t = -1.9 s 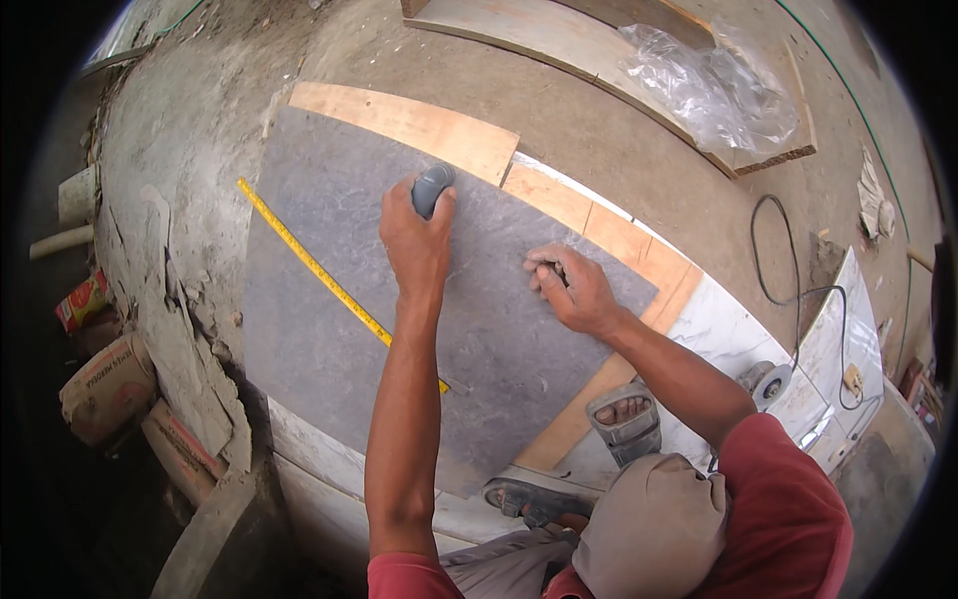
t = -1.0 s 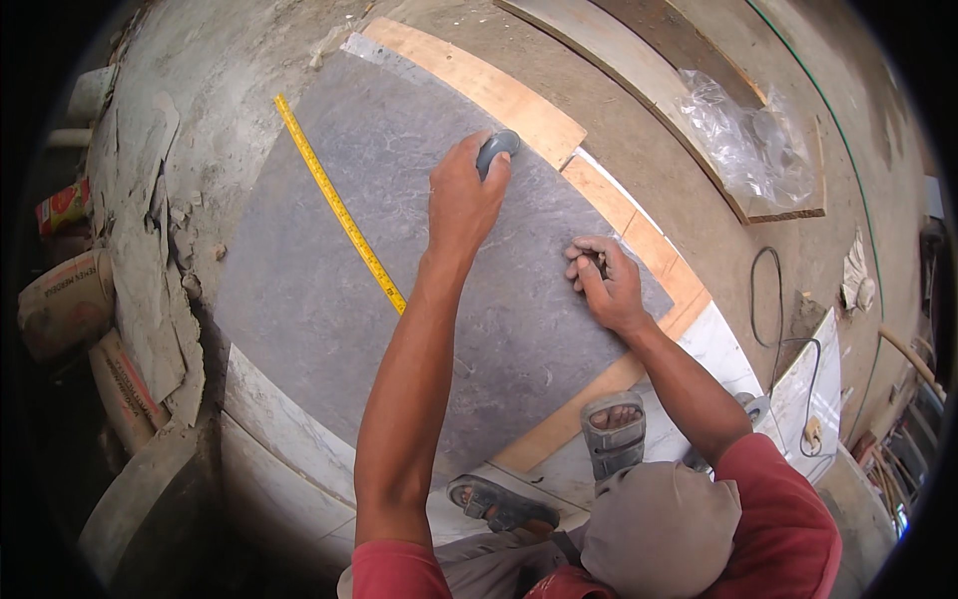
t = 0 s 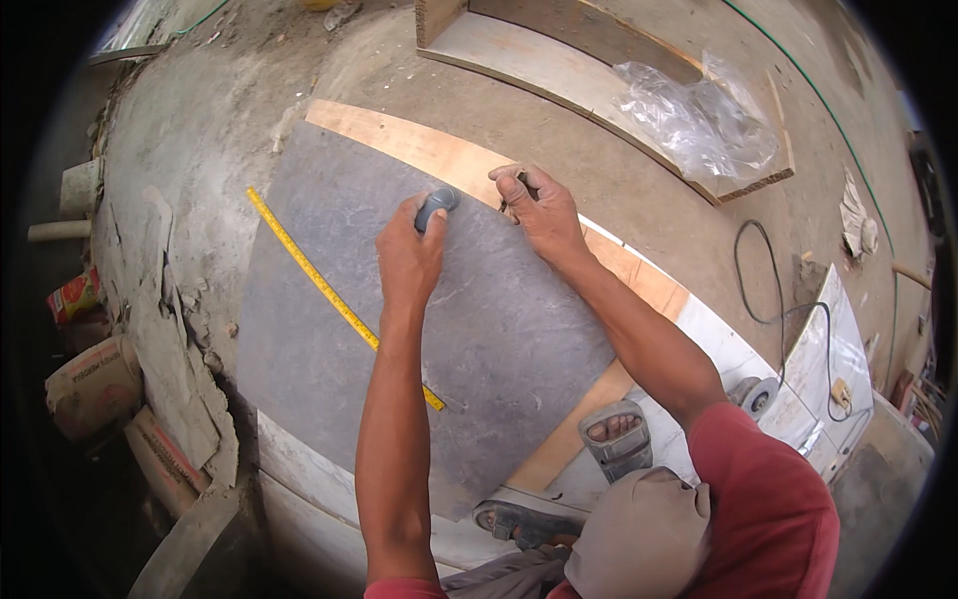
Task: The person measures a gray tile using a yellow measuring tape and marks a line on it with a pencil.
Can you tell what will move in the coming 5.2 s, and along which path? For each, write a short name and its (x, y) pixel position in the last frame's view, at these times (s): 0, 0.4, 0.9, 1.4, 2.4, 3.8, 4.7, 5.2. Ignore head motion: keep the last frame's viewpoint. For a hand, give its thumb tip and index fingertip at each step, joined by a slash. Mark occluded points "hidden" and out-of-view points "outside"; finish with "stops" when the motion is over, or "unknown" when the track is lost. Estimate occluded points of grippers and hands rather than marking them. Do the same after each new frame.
dark pencil: (519, 187) (484, 201) (482, 208) (482, 201) (478, 196) (465, 225) (477, 214) (462, 230)
right hand: (501, 181)/(493, 184) (478, 208)/(479, 191) (474, 214)/(474, 199) (473, 206)/(474, 194) (470, 199)/(469, 191) (458, 227)/(458, 214) (468, 217)/(470, 204) (468, 237)/(457, 224)

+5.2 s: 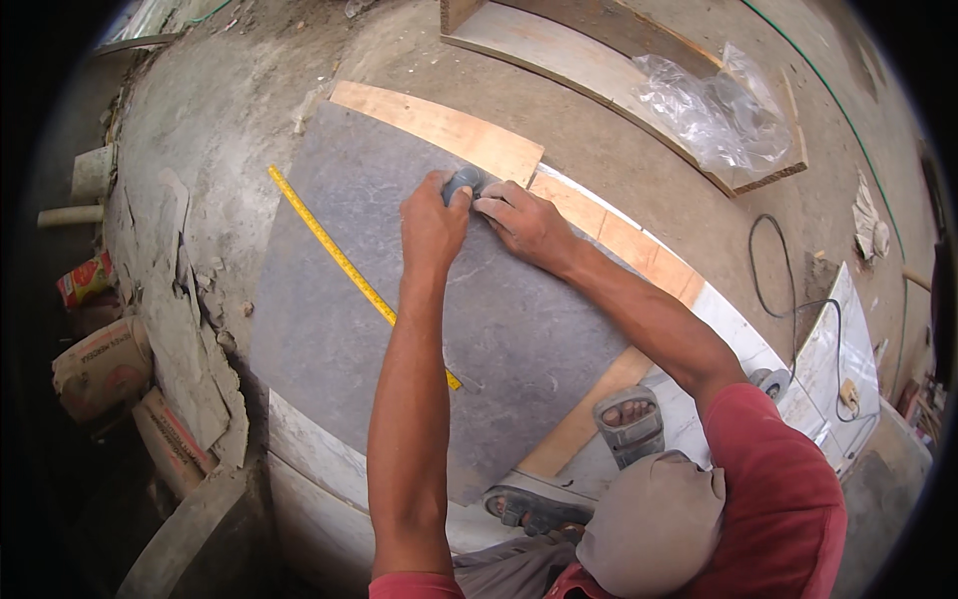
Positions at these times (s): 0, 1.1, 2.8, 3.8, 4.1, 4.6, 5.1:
short gray pipe piece: (461, 184) (464, 181) (464, 181) (463, 182) (455, 185) (464, 182) (390, 288)
dark pencil: (485, 210) (482, 131) (450, 147) (418, 165) (421, 154) (542, 134) (571, 382)
left hand: (464, 188)/(452, 176) (464, 190)/(452, 178) (466, 191)/(452, 176) (464, 193)/(451, 176) (455, 194)/(443, 178) (463, 189)/(447, 177) (391, 297)/(383, 280)
right hand: (491, 216)/(481, 204) (477, 132)/(479, 131) (446, 158)/(457, 155) (445, 172)/(443, 171) (432, 165)/(438, 160) (537, 132)/(541, 143) (572, 393)/(572, 387)

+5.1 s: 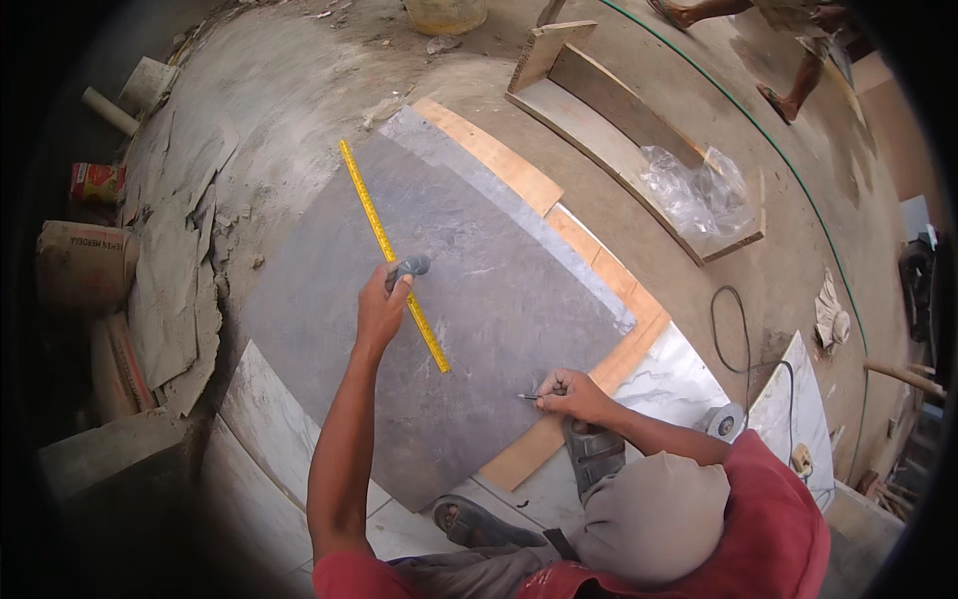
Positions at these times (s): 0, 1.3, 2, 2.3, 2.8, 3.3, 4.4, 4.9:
short gray pipe piece: (407, 271) (475, 303) hidden hidden hidden hidden hidden hidden
left hand: (408, 277)/(402, 264) (479, 307)/(482, 283) (508, 184)/(513, 161) (529, 195)/(530, 172) (491, 475)/(492, 475) (482, 474)/(485, 470) (490, 466)/(487, 461) (482, 470)/(479, 464)
right hand: (542, 403)/(542, 399) (619, 566)/(625, 561) (609, 545)/(610, 539) (655, 422)/(659, 405) (643, 332)/(657, 308) (641, 326)/(652, 305) (531, 175)/(530, 162) (531, 175)/(528, 167)

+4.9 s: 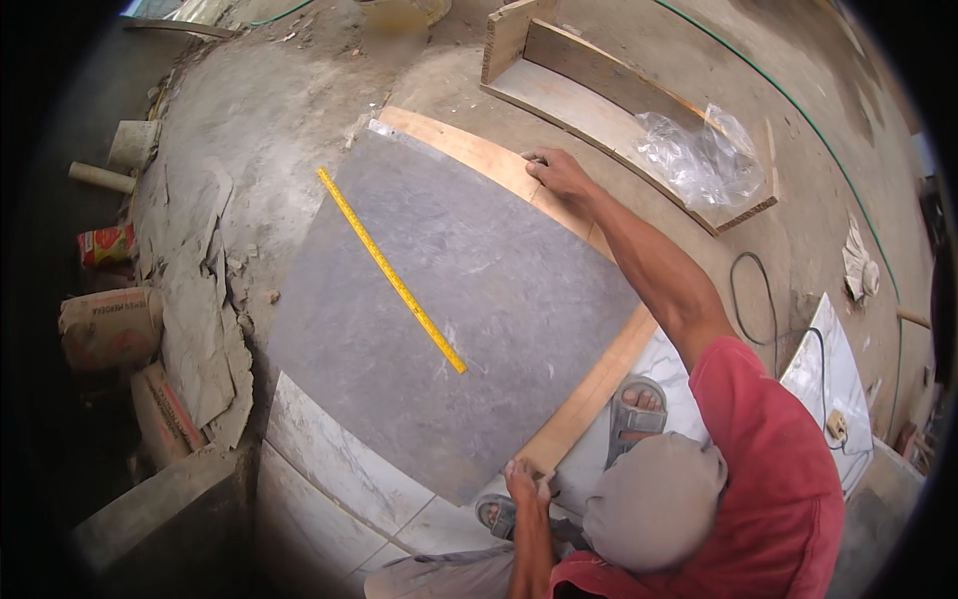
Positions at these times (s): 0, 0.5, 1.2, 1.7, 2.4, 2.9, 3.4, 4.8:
left hand: (518, 461)/(516, 454) (515, 461)/(512, 453) (520, 457)/(516, 451) (524, 450)/(519, 444) (499, 466)/(501, 463) (403, 464)/(402, 465) (402, 460)/(409, 456) (403, 462)/(410, 456)
right hand: (526, 164)/(522, 155) (528, 168)/(524, 159) (533, 175)/(527, 164) (547, 181)/(544, 173) (560, 188)/(561, 177) (609, 283)/(614, 256) (615, 275)/(617, 257) (617, 269)/(618, 252)

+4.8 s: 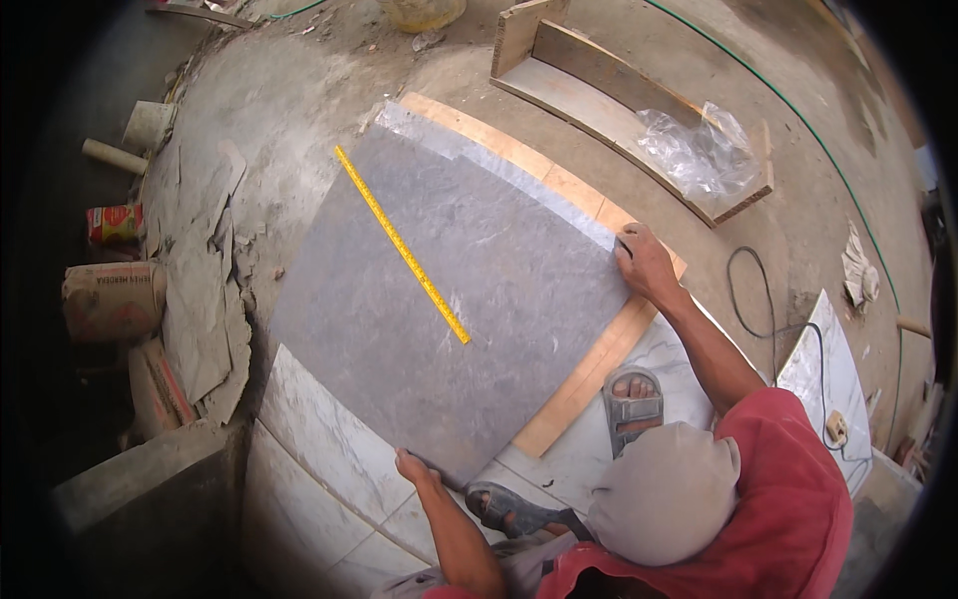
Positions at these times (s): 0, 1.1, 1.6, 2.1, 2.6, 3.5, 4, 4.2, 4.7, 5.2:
yellow measuring tape: (400, 244) (350, 318) (300, 435) (316, 410) stops
left hand: (398, 445)/(406, 440) (372, 368)/(362, 354) (340, 467)/(332, 461) (342, 438)/(316, 430) (364, 326)/(341, 314) (432, 266)/(409, 246) (434, 272)/(409, 250) (434, 271)/(409, 249) (433, 277)/(408, 253) (449, 416)/(446, 405)
right hand: (619, 253)/(621, 238) (627, 263)/(631, 236) (628, 259)/(634, 232) (627, 265)/(631, 238) (638, 364)/(640, 341) (700, 447)/(738, 439) (704, 450)/(741, 439) (703, 459)/(733, 446) (618, 434)/(631, 423) (580, 424)/(590, 407)

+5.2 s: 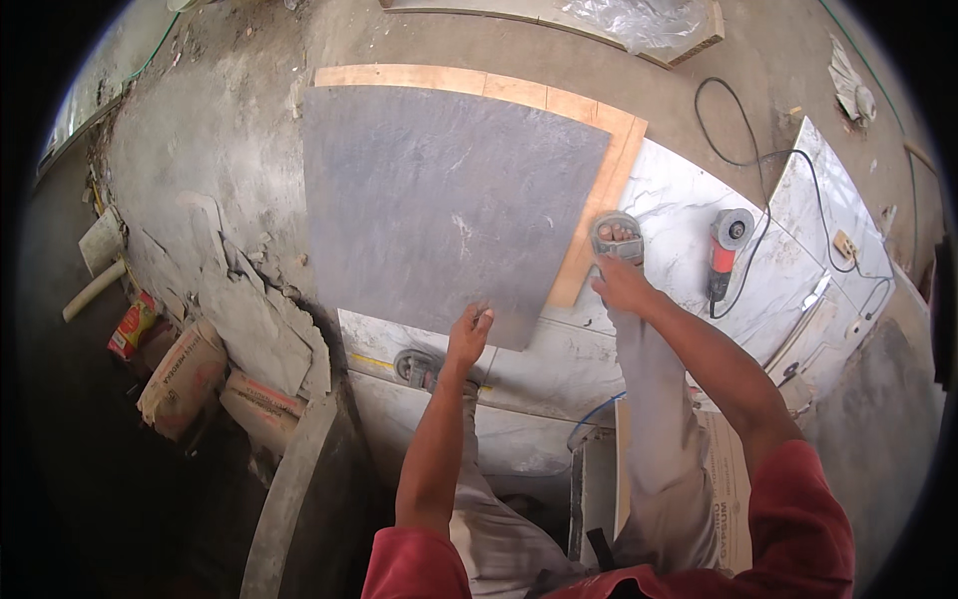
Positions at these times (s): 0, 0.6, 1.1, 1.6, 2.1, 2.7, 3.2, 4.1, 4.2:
large gray tile: (446, 202) (443, 198) (448, 195) (443, 193) (448, 176) (455, 163) (449, 160) (464, 155) (466, 151)
left hand: (491, 311)/(486, 300) (302, 232)/(294, 229) (318, 204)/(322, 208) (305, 199)/(311, 200) (308, 176)/(314, 174) (317, 169)/(314, 167) (352, 191)/(316, 167) (365, 177)/(326, 152) (363, 175)/(325, 150)
right hand: (593, 281)/(598, 263) (565, 281)/(585, 279) (572, 257)/(582, 260) (578, 257)/(581, 255) (597, 236)/(595, 231) (601, 227)/(605, 221) (517, 230)/(576, 211) (511, 297)/(532, 290) (521, 309)/(538, 304)

